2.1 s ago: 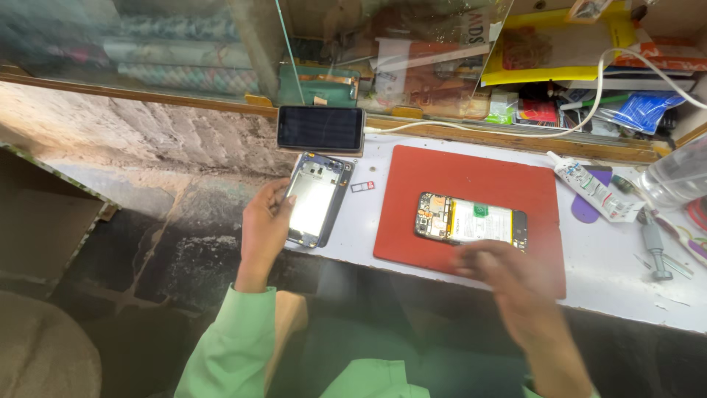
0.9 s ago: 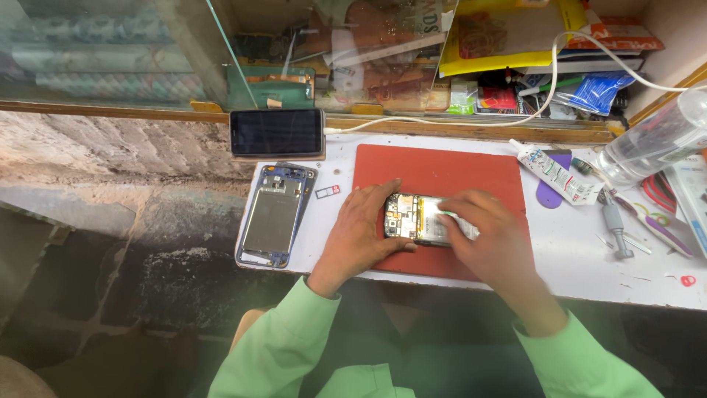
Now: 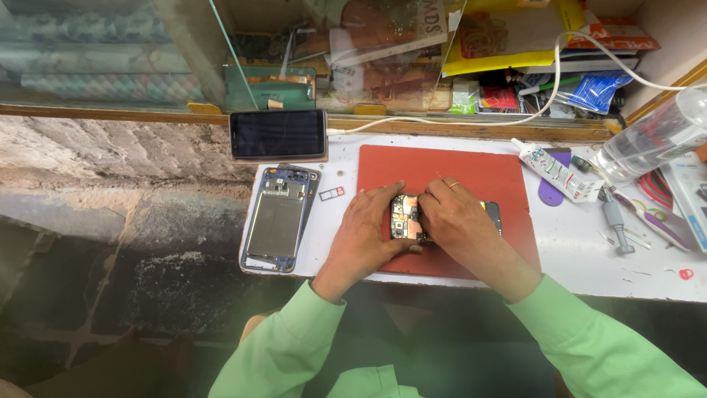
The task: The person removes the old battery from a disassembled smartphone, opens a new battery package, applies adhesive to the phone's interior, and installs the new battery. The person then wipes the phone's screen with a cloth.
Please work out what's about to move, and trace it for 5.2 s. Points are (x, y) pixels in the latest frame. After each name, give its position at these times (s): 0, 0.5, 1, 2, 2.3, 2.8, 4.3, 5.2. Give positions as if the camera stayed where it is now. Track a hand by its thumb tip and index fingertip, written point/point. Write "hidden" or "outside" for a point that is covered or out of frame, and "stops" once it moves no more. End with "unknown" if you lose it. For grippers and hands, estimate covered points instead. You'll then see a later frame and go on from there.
disassembled smartphone: (444, 218) (444, 218) (444, 218) (464, 212) (479, 214) (478, 212) (458, 207) (453, 213)
old battery with green pull tab: (453, 221) (453, 221) (453, 221) (470, 213) (482, 214) (482, 212) (476, 238) (470, 258)
left hand: (420, 251)/(400, 186) (419, 251)/(401, 185) (419, 251)/(403, 186) (459, 193)/(453, 189) (465, 206)/(465, 197) (465, 204)/(461, 195) (464, 182)/(460, 182) (460, 188)/(454, 183)
right hand: (425, 215)/(427, 212) (471, 225)/(467, 213) (462, 199)/(459, 191) (507, 196)/(514, 194) (523, 206)/(473, 224) (474, 213)/(457, 218) (473, 257)/(459, 251) (468, 290)/(485, 268)

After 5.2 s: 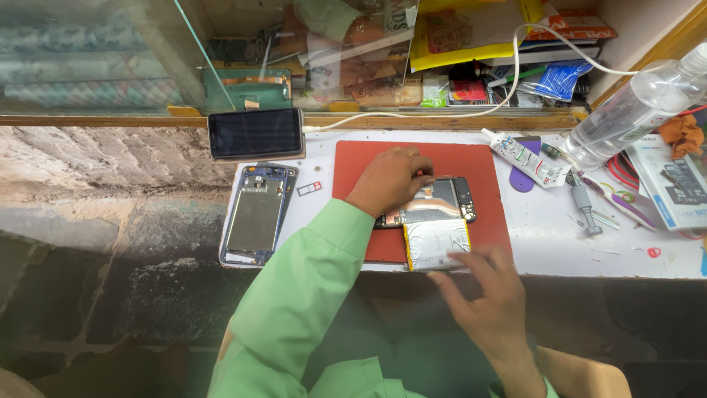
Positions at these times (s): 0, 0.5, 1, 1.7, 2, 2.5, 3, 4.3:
old battery with green pull tab: (437, 244) (431, 246) (438, 235) (435, 225) (431, 233) (499, 205) (556, 213) (550, 205)
left hand: (431, 180)/(426, 176) (432, 185)/(425, 177) (434, 182)/(429, 173) (403, 233)/(402, 222) (397, 228)/(401, 218) (411, 232)/(402, 225) (394, 233)/(379, 184) (386, 243)/(374, 181)
right hand: (440, 277)/(455, 254) (422, 281)/(422, 234) (467, 254)/(436, 221) (461, 230)/(440, 214) (466, 245)/(440, 223) (492, 215)/(496, 206) (557, 223)/(578, 208) (451, 202)/(455, 190)

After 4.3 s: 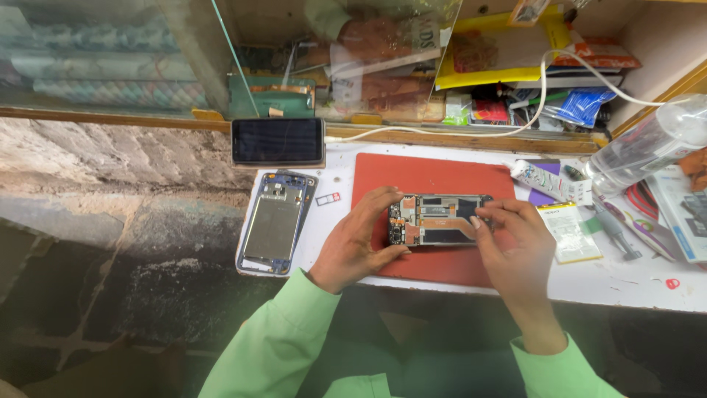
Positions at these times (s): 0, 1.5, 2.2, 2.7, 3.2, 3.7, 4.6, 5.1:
old battery with green pull tab: (570, 232) (570, 232) (570, 232) (570, 232) (570, 232) (570, 232) (548, 231) (497, 210)
left hand: (406, 255)/(399, 193) (405, 251)/(397, 191) (404, 248)/(393, 190) (381, 214)/(375, 187) (393, 220)/(367, 239) (397, 225)/(375, 241) (402, 244)/(391, 191) (406, 251)/(387, 190)
right hand: (475, 219)/(479, 207) (540, 212)/(537, 204) (533, 214)/(531, 207) (534, 216)/(532, 208) (498, 298)/(495, 304) (496, 301)/(493, 291) (535, 243)/(565, 219) (534, 217)/(494, 200)

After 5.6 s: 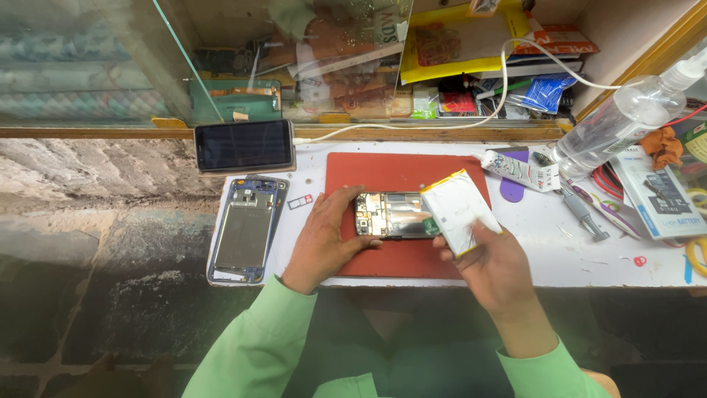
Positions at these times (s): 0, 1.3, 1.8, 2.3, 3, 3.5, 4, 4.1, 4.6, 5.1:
old battery with green pull tab: (461, 212) (450, 210) (438, 204) (424, 203) (428, 200) (682, 204) outside outside (706, 196) (706, 196)
white battery box: (658, 193) (658, 193) (658, 193) (658, 193) (658, 193) (658, 193) (658, 193) (658, 193) (658, 193) (679, 178)
left hand: (379, 242)/(362, 188) (417, 210)/(420, 193) (431, 221)/(418, 195) (417, 202)/(415, 192) (407, 203)/(406, 186) (380, 214)/(364, 182) (381, 242)/(363, 186) stops
right hand: (494, 213)/(456, 201) (454, 209)/(461, 197) (436, 218)/(452, 210) (436, 204)/(443, 178) (432, 209)/(447, 199) (691, 214)/outside outside outside (655, 224)/(695, 209) (663, 223)/(685, 219)

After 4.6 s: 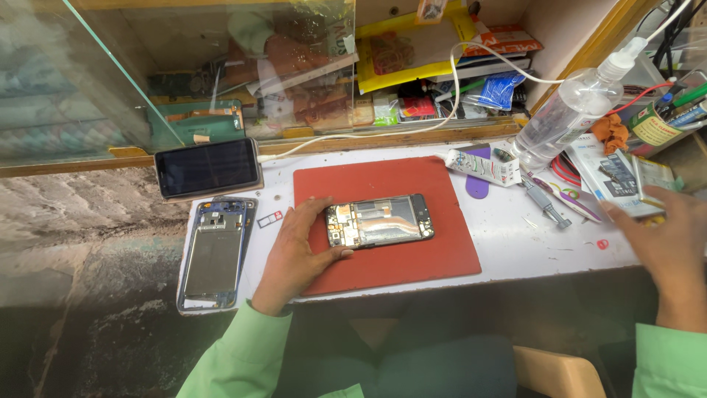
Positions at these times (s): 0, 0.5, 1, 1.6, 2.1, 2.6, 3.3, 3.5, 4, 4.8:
white battery box: (613, 176) (601, 173) (637, 166) (418, 205) (353, 208) (353, 221) (362, 231) (358, 230) (351, 244) (366, 238)
left hand: (349, 254)/(328, 200) (349, 254)/(329, 201) (348, 253)/(330, 201) (336, 230)/(322, 194) (324, 200)/(327, 177) (339, 222)/(339, 195) (333, 224)/(339, 204) (341, 226)/(340, 204) (342, 222)/(345, 231) (353, 222)/(360, 216)
right hand: (613, 210)/(649, 193) (620, 208)/(639, 203) (677, 192)/(672, 189) (505, 228)/(515, 216) (429, 231)/(428, 214) (447, 195)/(443, 179) (447, 204)/(446, 185) (449, 205)/(446, 186) (449, 208)/(449, 191) (475, 185)/(471, 174)

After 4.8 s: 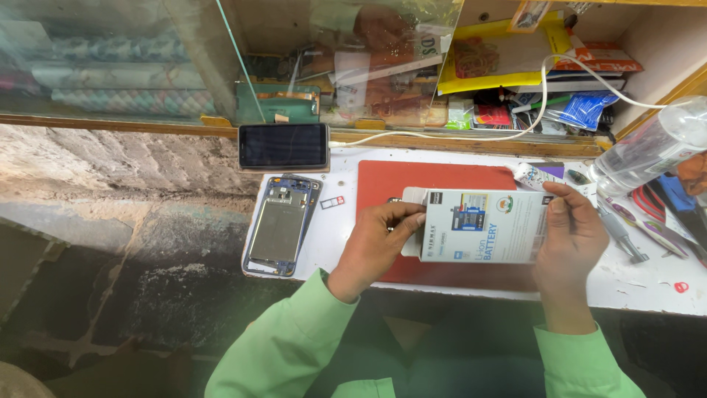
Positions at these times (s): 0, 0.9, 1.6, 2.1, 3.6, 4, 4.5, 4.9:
white battery box: (484, 227) (468, 217) (437, 211) (414, 219) (377, 221) (399, 242) (397, 245) (387, 217)
grey plastic battery tray: hidden hidden hidden (368, 155) (511, 142) (420, 185) (413, 191) (383, 166)
new yellow-edged battery: hidden hidden hidden hidden (514, 144) (421, 184) (416, 196) (492, 159)
left hand: (420, 217)/(427, 212) (403, 206)/(400, 204) (361, 180)/(391, 173) (353, 174)/(394, 165) (381, 190)/(367, 152) (397, 183)/(395, 183) (394, 182)/(389, 184) (362, 165)/(354, 158)
right hand: (555, 200)/(551, 187) (519, 200)/(531, 177) (492, 252)/(495, 250) (481, 236)/(478, 218) (523, 144)/(520, 125) (431, 177)/(442, 147) (413, 199)/(432, 163) (507, 159)/(531, 147)

